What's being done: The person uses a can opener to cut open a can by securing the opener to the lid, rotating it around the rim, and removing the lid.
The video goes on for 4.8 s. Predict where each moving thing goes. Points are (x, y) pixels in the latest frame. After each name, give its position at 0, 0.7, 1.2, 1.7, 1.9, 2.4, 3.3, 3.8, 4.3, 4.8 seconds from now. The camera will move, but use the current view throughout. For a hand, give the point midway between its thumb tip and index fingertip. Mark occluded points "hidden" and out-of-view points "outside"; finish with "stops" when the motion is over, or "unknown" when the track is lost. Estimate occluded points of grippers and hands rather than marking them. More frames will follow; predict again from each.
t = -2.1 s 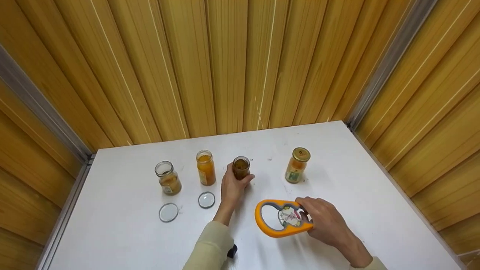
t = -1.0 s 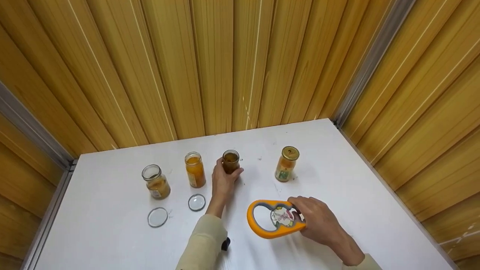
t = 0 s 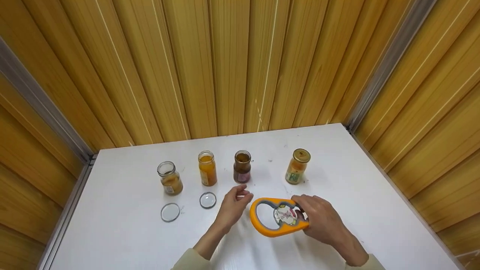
orange and gray jar opener: (278, 217) (270, 224) (267, 229) (264, 234) (263, 235) (262, 237) (261, 239) (262, 238) (262, 235) (269, 231)
white patterned jar lid: (285, 215) (277, 222) (273, 226) (271, 230) (270, 232) (269, 234) (268, 236) (268, 236) (267, 235) (260, 239)
left hand: (253, 191) (266, 222) (268, 226) (272, 230) (273, 232) (274, 234) (273, 235) (273, 235) (273, 237) (267, 234)
right hand: (296, 213) (288, 218) (285, 221) (284, 225) (283, 225) (281, 227) (282, 229) (283, 229) (285, 227) (291, 226)

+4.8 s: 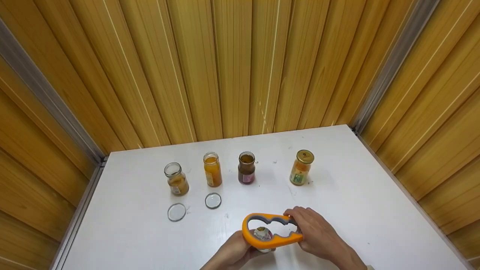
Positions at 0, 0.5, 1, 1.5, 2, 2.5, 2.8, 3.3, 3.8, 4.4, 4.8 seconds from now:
orange and gray jar opener: (272, 230) (276, 228) (277, 229) (278, 229) (279, 229) (285, 229) (291, 227) (299, 223) (312, 215) (329, 208) (335, 210)
white patterned jar lid: (263, 238) (245, 206) (250, 196) stops
left hand: (270, 234) (251, 207) (253, 197) (255, 198) (255, 197) (252, 198) (255, 198) (263, 196) (275, 188) (291, 177) (301, 171)
right hand: (294, 226) (297, 226) (298, 226) (298, 227) (301, 228) (306, 230) (310, 230) (318, 227) (331, 219) (350, 214) (355, 217)

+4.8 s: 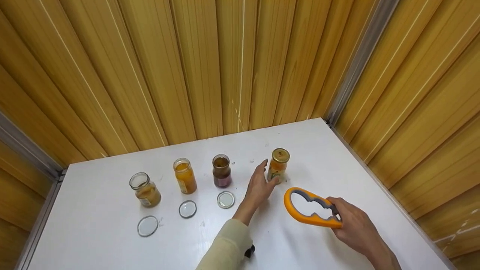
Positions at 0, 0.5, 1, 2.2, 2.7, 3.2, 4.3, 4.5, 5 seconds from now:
orange and gray jar opener: (313, 208) (316, 210) (311, 208) (291, 209) (278, 213) (250, 223) (224, 240) stops
yellow jar with green label: (277, 168) (278, 166) (278, 177) (255, 228) (235, 245) (230, 248) stops
gold metal jar lid: (281, 155) (281, 155) (281, 165) (257, 218) (235, 235) (231, 238) stops
left hand: (277, 170) (284, 164) (284, 175) (267, 227) (247, 241) (243, 246) (241, 240) stops
right hand: (332, 215) (335, 215) (330, 213) (312, 212) (297, 215) (273, 220) (252, 229) (251, 230) (251, 235)

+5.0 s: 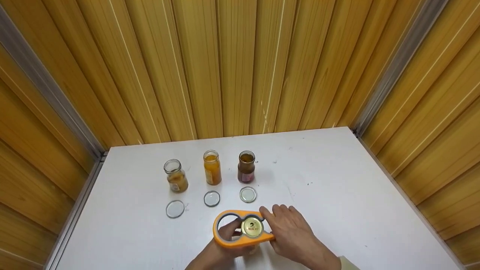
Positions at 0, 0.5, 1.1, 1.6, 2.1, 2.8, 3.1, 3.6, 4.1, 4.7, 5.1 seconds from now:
orange and gray jar opener: (244, 229) (242, 228) (243, 227) (242, 227) (242, 227) (245, 234) (245, 236) (245, 238) (245, 237) (248, 226) (250, 216)
gold metal jar lid: (253, 227) (252, 226) (252, 227) (252, 227) (252, 227) (254, 230) (253, 230) (253, 231) (253, 230) (255, 220) (257, 213)
left hand: (260, 232) (261, 232) (261, 236) (264, 232) (252, 220) (265, 234) (263, 234) (258, 236) (261, 239) (260, 238) (257, 241)
right hand: (271, 228) (270, 226) (274, 224) (275, 225) (275, 224) (272, 220) (269, 218) (267, 218) (266, 218) (267, 213) (271, 208)

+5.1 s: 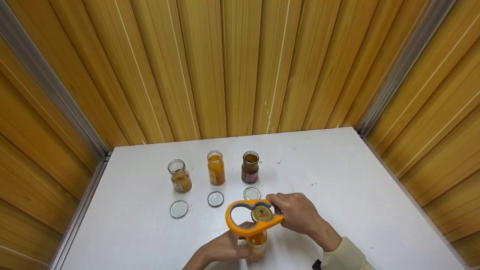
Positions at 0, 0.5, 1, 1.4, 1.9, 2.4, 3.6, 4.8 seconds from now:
orange and gray jar opener: (254, 217) (254, 211) (254, 211) (256, 211) (262, 206) (282, 195) (313, 188) (318, 190)
yellow jar with green label: (256, 245) (256, 245) (256, 245) (256, 244) (261, 238) (273, 222) (289, 175) (286, 165)
gold metal jar lid: (262, 214) (262, 209) (262, 209) (262, 209) (270, 205) (289, 196) (320, 190) (325, 193)
left hand: (262, 242) (254, 209) (254, 208) (259, 238) (267, 234) (278, 218) (293, 173) (290, 161)
right hand: (275, 209) (276, 206) (275, 206) (277, 205) (285, 202) (305, 196) (336, 194) (340, 196)

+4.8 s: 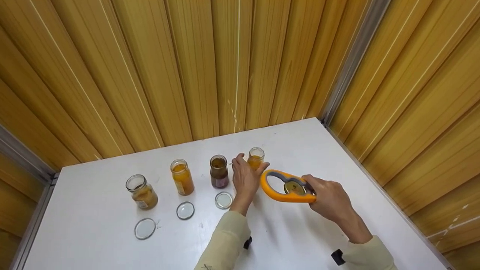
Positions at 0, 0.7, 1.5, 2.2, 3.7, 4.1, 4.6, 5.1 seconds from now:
orange and gray jar opener: (288, 187) (286, 189) (269, 205) (258, 228) (261, 234) (271, 230) (283, 222) (290, 215)
gold metal jar lid: (295, 189) (292, 190) (277, 204) (266, 225) (246, 237) (236, 224) (239, 206) (250, 195)
left hand: (259, 160) (276, 188) (272, 207) (268, 224) (252, 234) (242, 222) (246, 207) (254, 197)
right hand: (309, 190) (307, 191) (290, 201) (280, 220) (275, 228) (286, 226) (298, 223) (306, 218)

